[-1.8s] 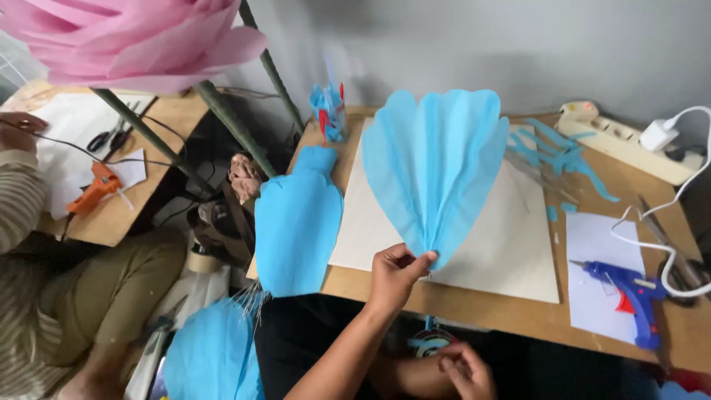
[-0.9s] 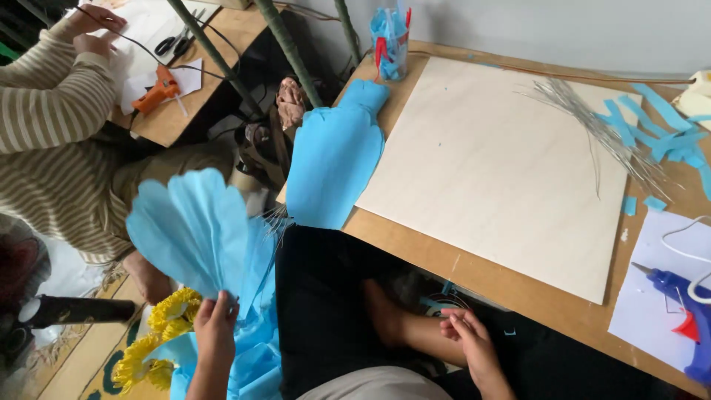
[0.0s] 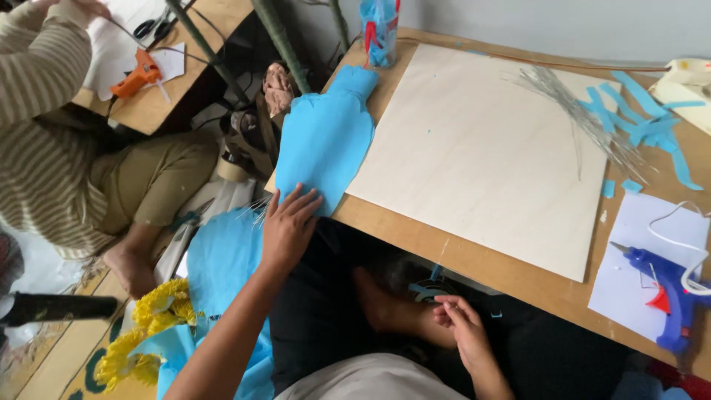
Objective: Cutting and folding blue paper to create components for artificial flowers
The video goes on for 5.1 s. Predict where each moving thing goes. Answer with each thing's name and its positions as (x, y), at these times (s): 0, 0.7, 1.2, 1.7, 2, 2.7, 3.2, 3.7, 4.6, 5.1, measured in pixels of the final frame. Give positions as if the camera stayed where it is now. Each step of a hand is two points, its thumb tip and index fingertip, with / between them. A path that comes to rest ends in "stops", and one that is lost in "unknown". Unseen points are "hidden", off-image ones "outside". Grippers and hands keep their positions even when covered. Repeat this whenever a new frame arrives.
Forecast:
flat blue paper petal: (323, 150) (327, 138) (324, 90) (385, 160) (381, 145) (310, 132) (327, 156) stops
flat blue paper petal: hidden hidden (309, 33) (458, 161) (468, 174) (455, 163) (479, 122) stops
left hand: (314, 220)/(320, 199) (311, 167)/(297, 169) (268, 43)/(266, 42) (474, 224)/(477, 217) (399, 189)/(430, 147) (265, 163)/(275, 159) (262, 218)/(287, 183) (291, 217)/(302, 207) (455, 203)/(463, 202) (459, 208)/(464, 209)
right hand: (449, 307)/(437, 301) (447, 310)/(436, 305) (448, 310)/(436, 307) (442, 313)/(432, 307) (431, 317)/(426, 310) (467, 247)/(481, 218) (545, 190)/(544, 190) (651, 140)/(653, 148) (493, 249)/(493, 243) (482, 245)/(485, 245)

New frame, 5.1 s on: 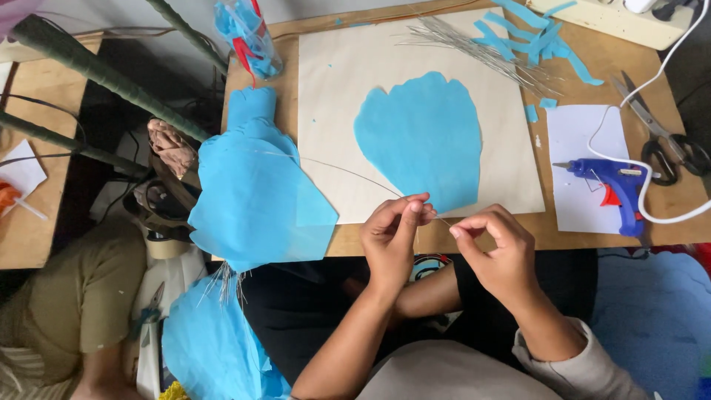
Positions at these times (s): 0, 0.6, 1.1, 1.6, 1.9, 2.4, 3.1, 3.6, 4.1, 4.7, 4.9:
thin metal wire: (361, 178) (339, 191) (339, 197) (338, 198) (347, 198) (347, 201) (364, 213) (408, 225) (417, 231) (425, 235) (425, 230)
left hand: (418, 203)/(423, 201) (412, 207)/(417, 209) (413, 211)/(418, 213) (414, 211)/(420, 215) (423, 217)/(427, 221) (448, 224)/(443, 229) (417, 220)/(416, 217) (434, 231)/(428, 225) (434, 238)/(429, 234) (415, 232)/(415, 223) (403, 227)/(403, 218)
right hand: (454, 227)/(458, 227) (454, 223)/(458, 228) (456, 222)/(459, 228) (456, 222)/(459, 227) (454, 227)/(453, 224) (457, 228)/(457, 228) (459, 230)/(459, 230) (447, 235)/(445, 233) (447, 239)/(448, 239) (451, 241)/(450, 241) (456, 236)/(454, 237)

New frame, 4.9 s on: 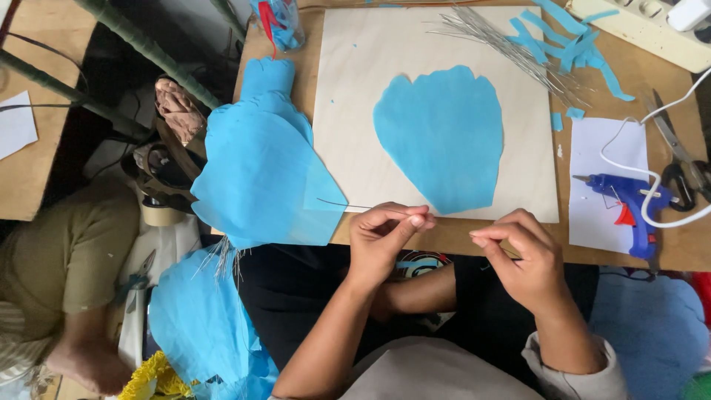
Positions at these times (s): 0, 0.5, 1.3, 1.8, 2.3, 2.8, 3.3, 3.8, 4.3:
thin metal wire: (444, 226) (448, 229) (469, 236) (468, 238) (471, 243) (457, 253) (453, 253) (459, 246) (462, 246)
left hand: (422, 220)/(423, 211) (410, 216)/(408, 213) (440, 229)/(437, 222) (418, 218)/(417, 214) (395, 212)/(394, 204) (388, 212)/(385, 203) (381, 207)/(380, 199) (433, 225)/(428, 219) (420, 220)/(415, 214)
right hand: (476, 236)/(474, 236) (481, 241)/(478, 242) (461, 234)/(460, 235) (464, 234)/(464, 235) (468, 243)/(465, 241) (454, 257)/(455, 255) (450, 257)/(451, 255) (454, 246)/(455, 241) (456, 244)/(455, 243)

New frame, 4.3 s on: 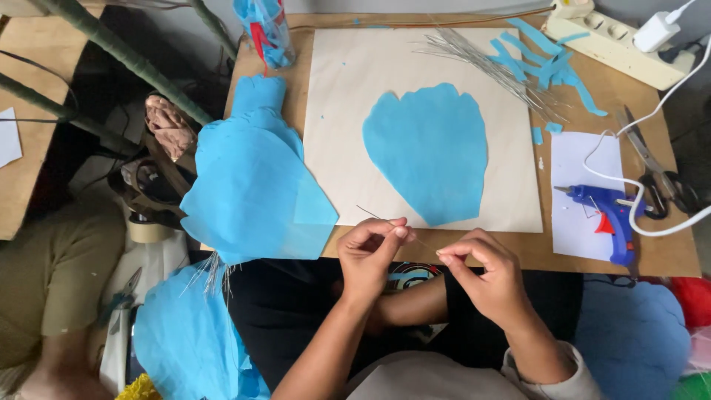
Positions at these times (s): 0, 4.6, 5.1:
thin metal wire: (447, 256) (413, 160) (413, 160)
right hand: (441, 254)/(440, 252) (389, 288)/(384, 286) (392, 282)/(387, 280)

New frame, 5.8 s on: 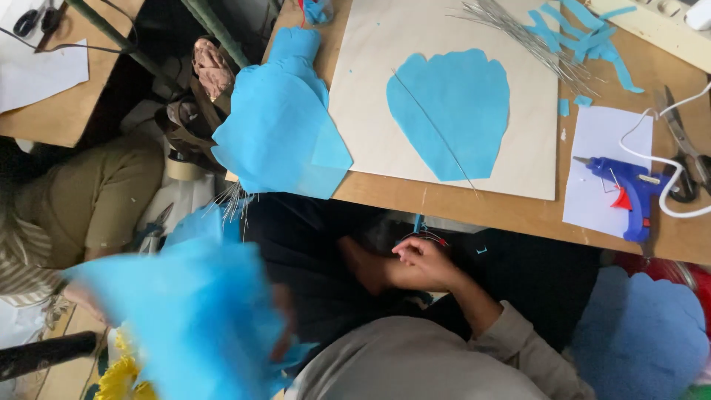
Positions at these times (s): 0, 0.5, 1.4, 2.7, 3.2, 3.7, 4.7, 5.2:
bundle of blue paper scraps: (189, 317) (453, 262) (444, 274) (437, 270) (440, 269) (428, 268) (403, 244) (403, 244)
long blue paper strip: hidden hidden hidden hidden hidden (451, 259) (421, 120) (429, 118)
left hand: (339, 348)/(355, 295) (418, 241)/(413, 221) (403, 261)/(416, 233) (371, 228)/(369, 231) (378, 245)/(384, 219) (423, 272)/(443, 238) (396, 75)/(385, 52) (407, 37)/(405, 40)
right hand: (403, 251)/(396, 250) (519, 248)/(500, 238) (450, 274)/(452, 263) (517, 243)/(516, 240) (485, 279)/(487, 258) (475, 261)/(470, 243) (459, 170)/(468, 150) (445, 206)/(463, 189)

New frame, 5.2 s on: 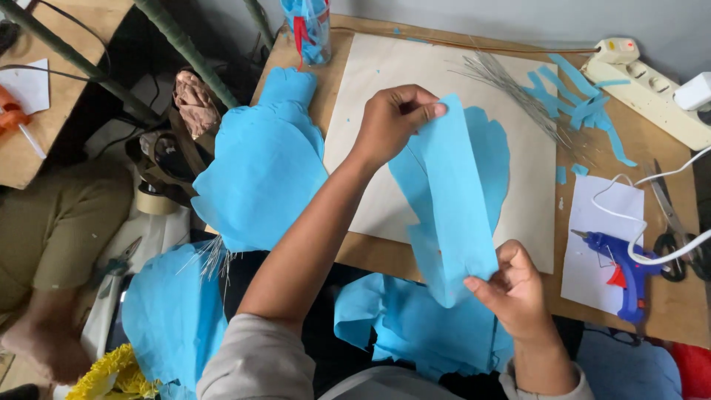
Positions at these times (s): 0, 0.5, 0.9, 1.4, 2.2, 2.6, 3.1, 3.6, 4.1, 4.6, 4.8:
long blue paper strip: (458, 194) (453, 232) (461, 203) (443, 353) (426, 330) (471, 311) (446, 290) (435, 275) (419, 285) (411, 300) (411, 299)
left hand: (440, 110)/(437, 112) (399, 126)/(397, 122) (413, 98)/(405, 96) (438, 349)/(433, 338) (403, 334)/(420, 285) (385, 327)/(373, 309) (301, 253)/(298, 248) (290, 228)/(291, 227) (277, 239)/(278, 239) (269, 246)/(269, 245) (271, 246)/(271, 246)
right hand: (470, 286)/(490, 270) (502, 322)/(514, 297) (509, 330)/(528, 305) (480, 358)/(473, 328) (476, 332)/(475, 323) (563, 289)/(580, 288) (613, 292)/(635, 305) (591, 294)/(608, 301) (576, 306)/(596, 304) (561, 330)/(569, 272) (558, 325)/(558, 280)

